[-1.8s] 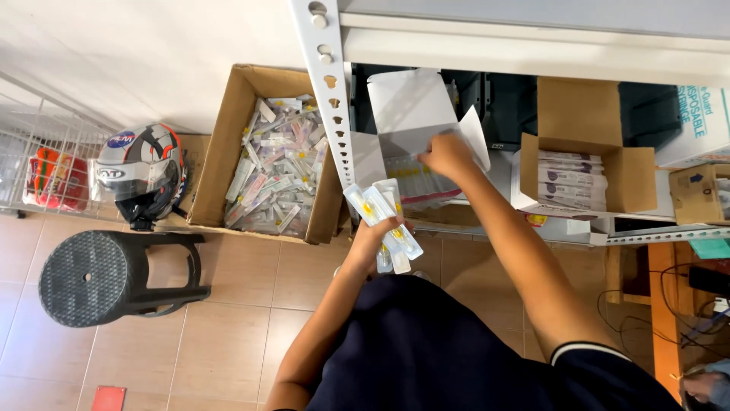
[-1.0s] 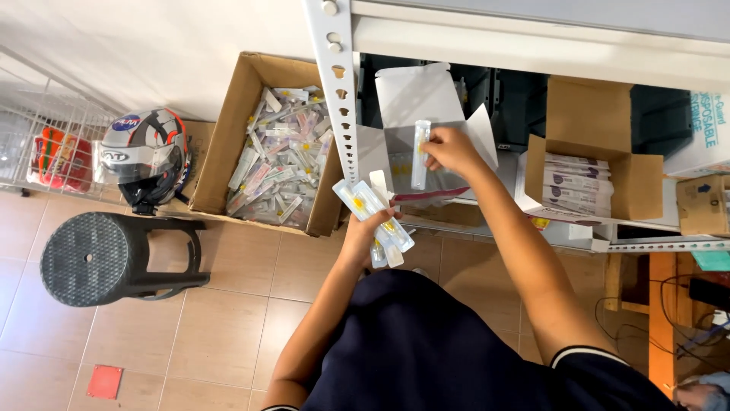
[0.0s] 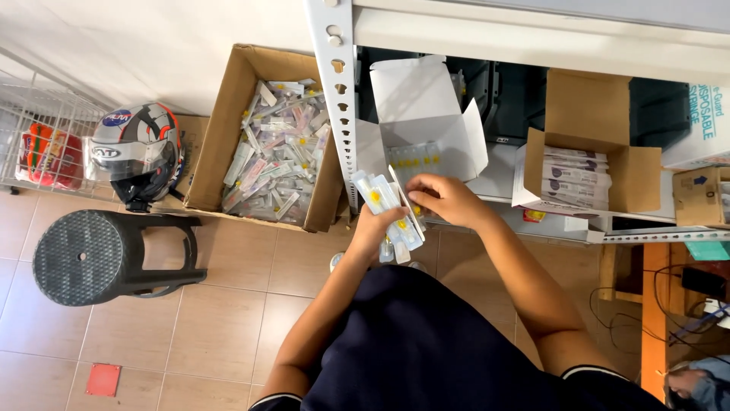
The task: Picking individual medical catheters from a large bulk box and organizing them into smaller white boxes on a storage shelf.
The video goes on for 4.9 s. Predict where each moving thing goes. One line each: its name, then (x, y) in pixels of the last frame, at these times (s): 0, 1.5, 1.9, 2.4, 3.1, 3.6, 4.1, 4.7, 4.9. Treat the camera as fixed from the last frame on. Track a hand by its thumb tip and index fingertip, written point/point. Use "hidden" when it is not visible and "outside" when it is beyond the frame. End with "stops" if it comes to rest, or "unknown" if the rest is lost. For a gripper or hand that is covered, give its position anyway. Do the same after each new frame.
bunch of yellow catheter packets: (387, 215) (377, 213) (381, 214) (378, 226) (376, 232) (378, 221) (372, 219) (370, 230) (377, 234)
yellow catheter packet: hidden hidden (395, 199) (417, 152) hidden hidden hidden hidden hidden
yellow catheter packet: hidden hidden hidden hidden (394, 234) (403, 219) (394, 213) (415, 152) (414, 157)
left hand: (403, 211)/(404, 199) (391, 200)/(387, 189) (401, 204)/(399, 194) (399, 222)/(392, 209) (396, 228)/(392, 208) (396, 209)/(399, 196) (387, 202)/(395, 197) (388, 216)/(385, 202) (385, 214)/(389, 205)
right hand: (412, 197)/(407, 194) (392, 206)/(402, 198) (408, 212)/(405, 199) (422, 155)/(416, 147) (409, 164)/(396, 163) (411, 196)/(408, 177) (411, 230)/(403, 232) (412, 158)/(421, 143) (411, 160)/(423, 150)

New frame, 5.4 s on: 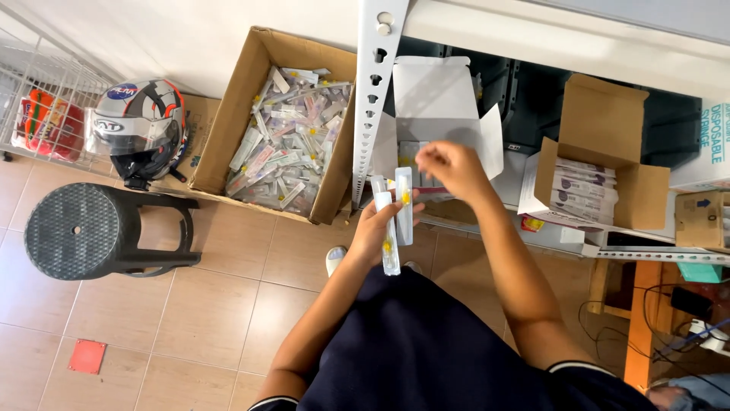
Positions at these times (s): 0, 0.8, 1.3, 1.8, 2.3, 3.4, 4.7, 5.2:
bunch of yellow catheter packets: (388, 225) (398, 229) (399, 224) (405, 232) (398, 207) (453, 151) hidden hidden
yellow catheter packet: (404, 204) (437, 160) hidden hidden hidden hidden hidden hidden
yellow catheter packet: hidden hidden (404, 205) (428, 192) hidden hidden hidden hidden
left hand: (398, 204)/(406, 188) (408, 215)/(417, 199) (404, 197)/(403, 194) (415, 204)/(423, 191) (398, 176)/(407, 175) (396, 229)/(395, 208) (280, 249)/(283, 250) (309, 266)/(311, 262)
right hand: (419, 162)/(421, 163) (436, 155)/(449, 147) (417, 187)/(423, 189) (440, 205)/(440, 187) (419, 179)/(419, 174) (459, 153)/(446, 145) (365, 326)/(370, 322) (339, 357)/(343, 356)

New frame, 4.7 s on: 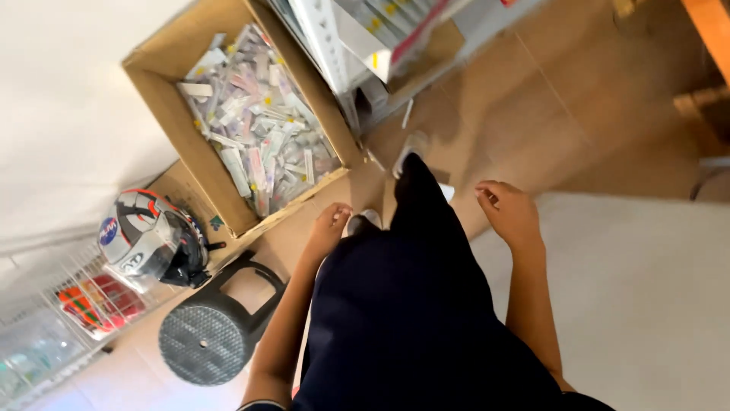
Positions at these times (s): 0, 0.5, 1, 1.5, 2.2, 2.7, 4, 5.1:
small brown cardboard box: (445, 194) (445, 194) (445, 194) (434, 186) (450, 174) (467, 117) (499, 27) outside
yellow catheter packet: hidden (389, 178) (389, 178) (387, 189) (408, 126) (387, 130) (439, 63) (441, 54)
yellow catheter packet: (407, 113) (407, 113) (407, 113) (407, 113) (420, 124) (408, 116) outside outside
left hand: (347, 210)/(349, 208) (378, 201)/(376, 198) (359, 203)/(359, 193) (378, 192)/(387, 186) (407, 132)/(402, 124) (394, 141)/(389, 141) (428, 84)/(424, 68) (429, 57)/(420, 59)
right hand: (477, 191)/(477, 185) (471, 237)/(472, 234) (441, 201)/(442, 207) (433, 193)/(446, 190) (442, 195)/(446, 191) (464, 149)/(462, 143) (522, 60)/(509, 63) (450, 42)/(445, 20)

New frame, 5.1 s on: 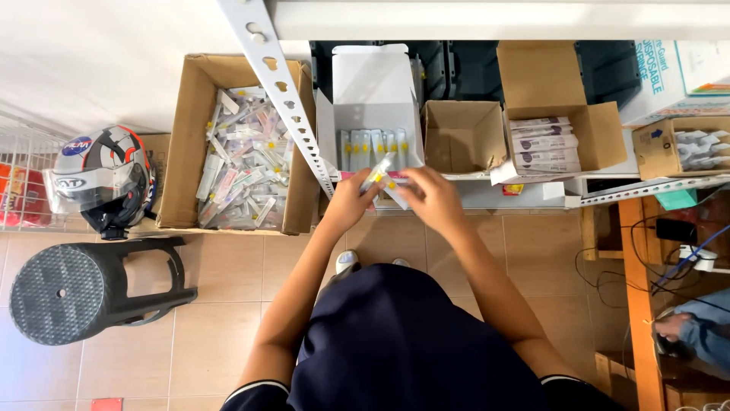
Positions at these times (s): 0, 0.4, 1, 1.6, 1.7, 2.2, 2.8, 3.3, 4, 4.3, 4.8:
yellow catheter packet: (391, 188) (360, 121) hidden hidden hidden hidden hidden hidden hidden hidden hidden
yellow catheter packet: (375, 175) (341, 150) (363, 170) (374, 142) (378, 128) (376, 146) hidden hidden hidden hidden hidden
left hand: (382, 185)/(378, 181) (355, 172)/(352, 164) (358, 187)/(364, 179) (373, 157)/(384, 148) (373, 161)/(382, 153) (389, 236)/(396, 239) outside/(431, 381) outside (154, 251)/(155, 247) (173, 229)/(175, 229) (168, 196)/(169, 194)
right hand: (403, 186)/(408, 169) (359, 133)/(368, 116) (377, 130)/(387, 128) (381, 129)/(380, 115) (386, 120)/(387, 110) (381, 136)/(384, 133) (377, 158)/(362, 144) (315, 187)/(312, 177) (227, 206)/(227, 197) (244, 153)/(237, 137) (236, 159)/(239, 149)

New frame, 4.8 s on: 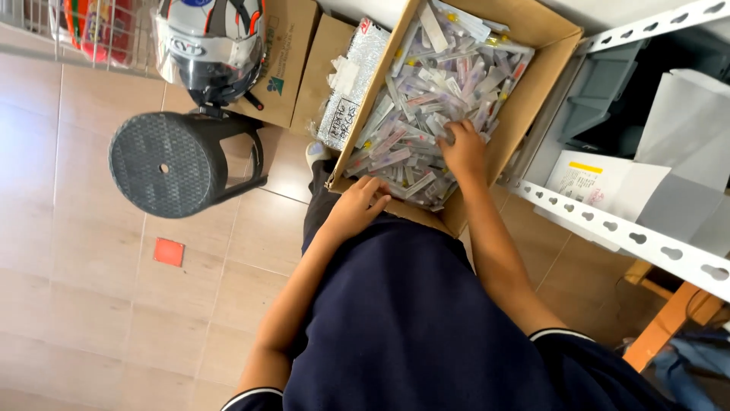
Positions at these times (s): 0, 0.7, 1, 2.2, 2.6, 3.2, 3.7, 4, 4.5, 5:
bundle of clear and yellow catheter packets: hidden (372, 153) (356, 145) (360, 157) (380, 177) (327, 159) (318, 163) (318, 166) (314, 173) (315, 178)
yellow catheter packet: (432, 27) (427, 24) (411, 58) hidden hidden hidden hidden hidden hidden hidden
yellow catheter packet: hidden hidden hidden (401, 67) (389, 172) hidden hidden hidden hidden hidden
left hand: (388, 198)/(384, 190) (379, 166)/(374, 157) (366, 154)/(365, 151) (365, 168)/(358, 163) (380, 191)/(382, 177) (340, 172)/(328, 150) (327, 171)/(334, 169) (328, 174)/(333, 171) (323, 181)/(325, 175) (324, 187)/(325, 177)
right hand: (439, 140)/(446, 127) (420, 43)/(439, 6) (408, 80)/(417, 62) (391, 100)/(392, 95) (407, 162)/(402, 162) (362, 103)/(374, 88) (371, 104)/(373, 101) (372, 96)/(371, 95) (373, 94)/(371, 92) (385, 97)/(383, 93)

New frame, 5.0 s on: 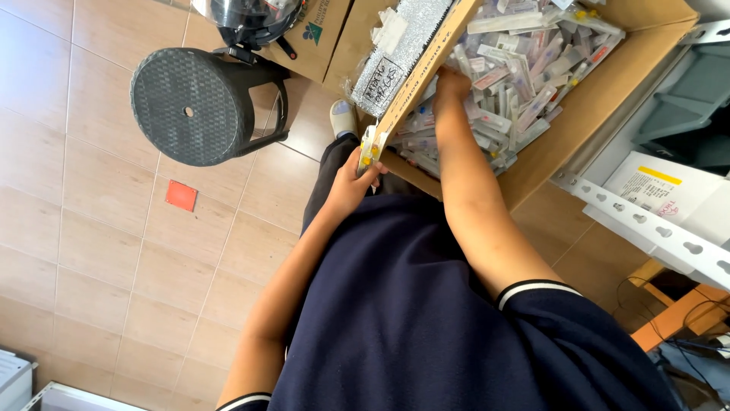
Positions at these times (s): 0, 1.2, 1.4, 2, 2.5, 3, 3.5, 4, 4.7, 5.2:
bundle of clear and yellow catheter packets: (370, 151) (373, 160) (368, 152) (392, 134) (428, 152) (426, 119) (404, 78) (336, 104) (326, 137) (333, 139)
pair of yellow catheter packets: hidden hidden (449, 75) (485, 148) (490, 150) (495, 123) (466, 76) hidden hidden hidden
left hand: (379, 162)/(379, 151) (378, 176)/(368, 158) (379, 172)/(367, 150) (408, 155)/(402, 138) (438, 191)/(446, 176) (457, 161)/(452, 125) (429, 102)/(431, 85) (374, 116)/(368, 112) (360, 151)/(352, 149) (364, 159)/(356, 153)
right hand: (441, 65)/(438, 60) (435, 59)/(441, 56) (449, 78)/(456, 80) (494, 139)/(494, 139) (506, 141)/(506, 136) (543, 104)/(534, 110) (464, 115)/(478, 118) (423, 105)/(422, 104) (409, 96)/(410, 89) (429, 84)/(429, 90)

